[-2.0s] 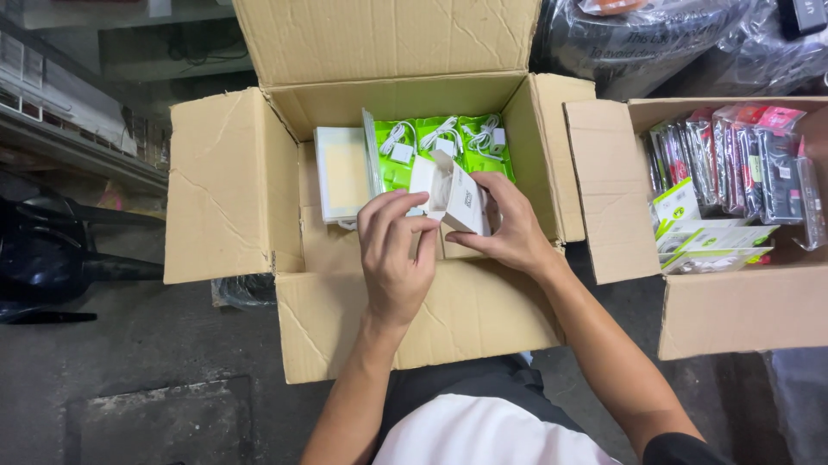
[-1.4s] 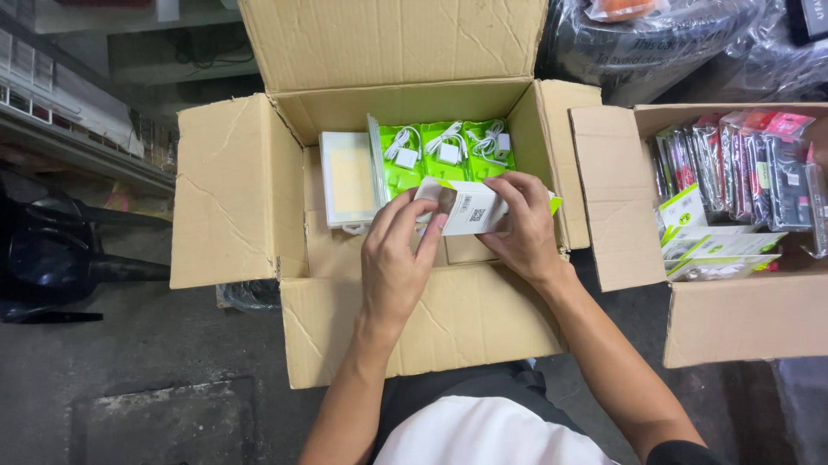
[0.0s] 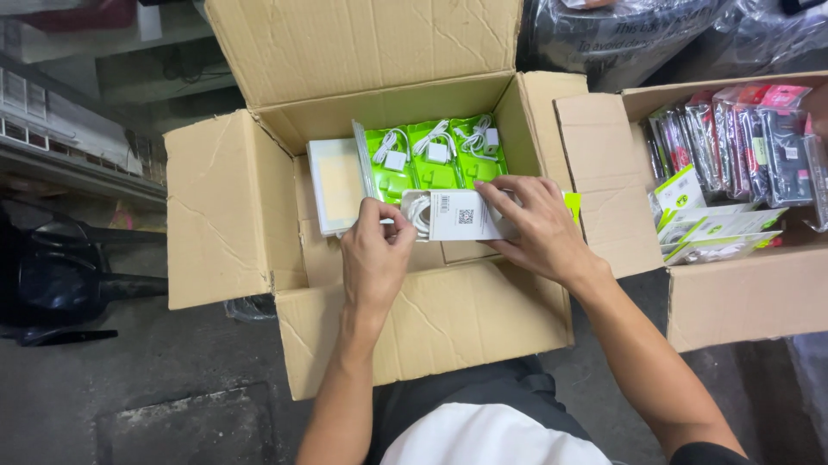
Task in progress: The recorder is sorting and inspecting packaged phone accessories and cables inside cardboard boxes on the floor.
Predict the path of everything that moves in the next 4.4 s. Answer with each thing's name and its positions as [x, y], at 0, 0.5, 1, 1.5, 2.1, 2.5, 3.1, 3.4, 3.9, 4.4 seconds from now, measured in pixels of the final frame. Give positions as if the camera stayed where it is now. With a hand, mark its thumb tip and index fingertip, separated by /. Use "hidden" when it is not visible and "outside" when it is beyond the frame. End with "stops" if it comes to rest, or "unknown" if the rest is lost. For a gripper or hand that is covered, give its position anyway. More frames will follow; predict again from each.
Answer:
white and green retail box: [498, 214] [531, 199] [561, 187] [578, 181] [603, 147] [571, 112] [468, 144] [442, 144] [452, 142] [452, 142]
clear plastic cable case: [415, 214] [445, 203] [460, 196] [470, 198] [429, 200] [408, 188] [421, 178] [438, 178] [477, 164] [492, 164]
coiled white USB cable: [418, 213] [449, 203] [460, 196] [464, 199] [410, 209] [389, 209] [402, 202] [421, 203] [458, 194] [488, 198]
left hand: [405, 222]/[394, 219] [441, 207]/[428, 190] [432, 197]/[422, 189] [446, 207]/[427, 180] [391, 217]/[376, 197] [370, 224]/[352, 207] [383, 222]/[365, 204] [401, 223]/[384, 205] [434, 215]/[423, 200] [468, 215]/[469, 203]
right hand: [499, 243]/[480, 184] [529, 229]/[510, 169] [555, 216]/[537, 157] [574, 212]/[558, 154] [599, 181]/[603, 115] [589, 123]/[567, 104] [473, 158]/[468, 123] [462, 149]/[456, 129] [495, 203]/[475, 158] [507, 189]/[494, 146]

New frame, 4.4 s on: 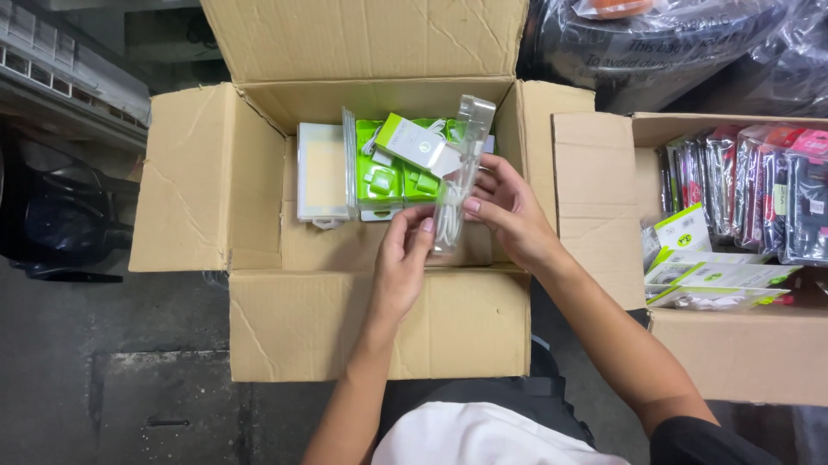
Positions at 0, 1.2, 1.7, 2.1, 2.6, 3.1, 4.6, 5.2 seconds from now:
coiled white USB cable: [452, 209] [455, 210] [453, 215] [456, 212] [426, 212] [445, 215] [458, 211] [468, 199]
left hand: [429, 223]/[435, 211] [450, 232]/[446, 231] [441, 233]/[438, 233] [455, 235]/[429, 201] [406, 225]/[402, 195] [420, 217]/[420, 197] [449, 214]/[434, 189] [463, 245]/[459, 207]
right hand: [469, 203]/[467, 157] [456, 228]/[457, 166] [466, 224]/[466, 165] [465, 224]/[474, 163] [514, 198]/[475, 167] [471, 210]/[464, 173] [490, 193]/[458, 182] [504, 189]/[466, 182]

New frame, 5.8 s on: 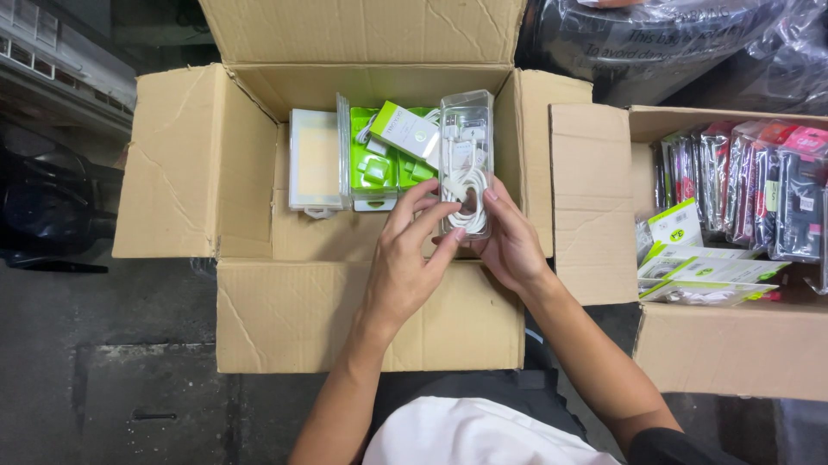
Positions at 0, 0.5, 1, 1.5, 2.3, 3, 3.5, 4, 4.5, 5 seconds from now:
clear plastic cable case: [466, 164] [467, 159] [463, 168] [471, 165] [473, 171] [479, 165] [482, 168] [479, 173] [483, 174] [490, 172]
coiled white USB cable: [466, 195] [462, 192] [459, 202] [465, 199] [468, 203] [458, 196] [466, 216] [464, 224] [466, 227] [448, 210]
left hand: [460, 233]/[456, 206] [473, 235]/[462, 207] [465, 234]/[456, 222] [459, 225]/[446, 208] [445, 211]/[443, 202] [433, 203]/[445, 204] [466, 205]/[458, 183] [474, 203]/[459, 192] [469, 202]/[463, 201] [438, 183]/[429, 161]
right hand: [492, 191]/[465, 166] [485, 196]/[471, 164] [481, 206]/[468, 172] [483, 227]/[473, 171] [497, 237]/[473, 174] [514, 230]/[478, 172] [489, 239]/[487, 169] [489, 241]/[487, 176] [499, 239]/[485, 181] [504, 208]/[486, 179]

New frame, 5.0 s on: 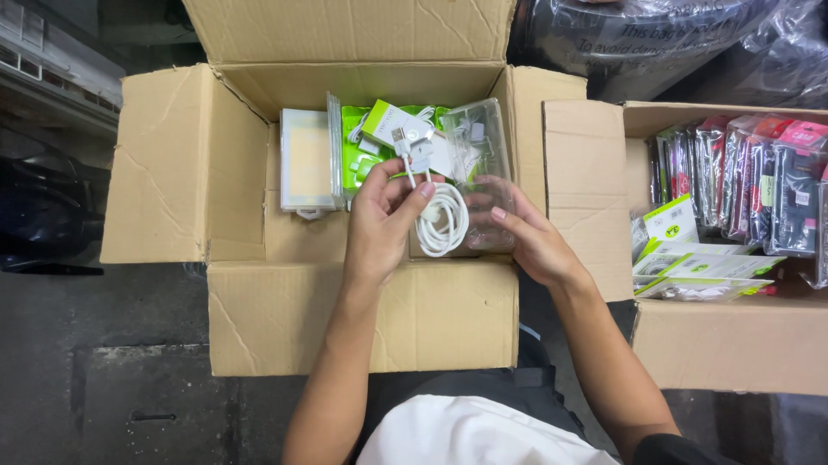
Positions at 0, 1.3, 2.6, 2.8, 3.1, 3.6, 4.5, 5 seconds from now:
white and green retail box: [409, 137] [431, 142] [289, 150] [271, 156] [278, 154] [293, 151] [264, 157] [267, 149]
clear plastic cable case: [481, 174] [531, 165] [433, 147] [403, 150] [388, 158] [375, 164] [327, 149] [294, 146]
coiled white USB cable: [439, 213] [527, 204] [442, 195] [414, 199] [401, 203] [385, 208] [339, 182] [306, 168]
left hand: [428, 187]/[419, 164] [412, 143]/[435, 114] [292, 164]/[277, 156] [269, 169]/[264, 167] [277, 161]/[278, 159] [294, 165]/[282, 151] [284, 132]/[276, 118] [305, 197]/[295, 161]
right hand: [494, 210]/[478, 181] [523, 221]/[526, 174] [436, 207]/[433, 165] [408, 212]/[406, 169] [396, 216]/[397, 175] [378, 220]/[381, 180] [338, 181]/[336, 171] [311, 163]/[310, 164]

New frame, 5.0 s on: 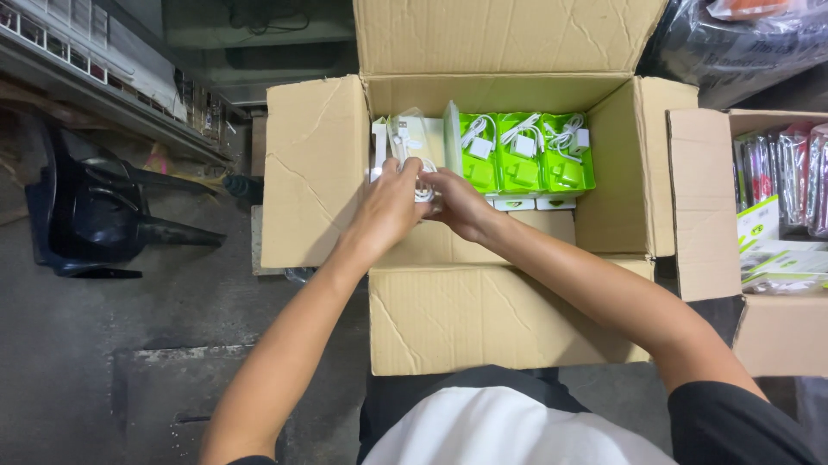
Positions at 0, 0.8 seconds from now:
left hand: [428, 208]/[418, 173] [417, 191]/[420, 177]
right hand: [424, 174]/[416, 175] [425, 191]/[441, 178]

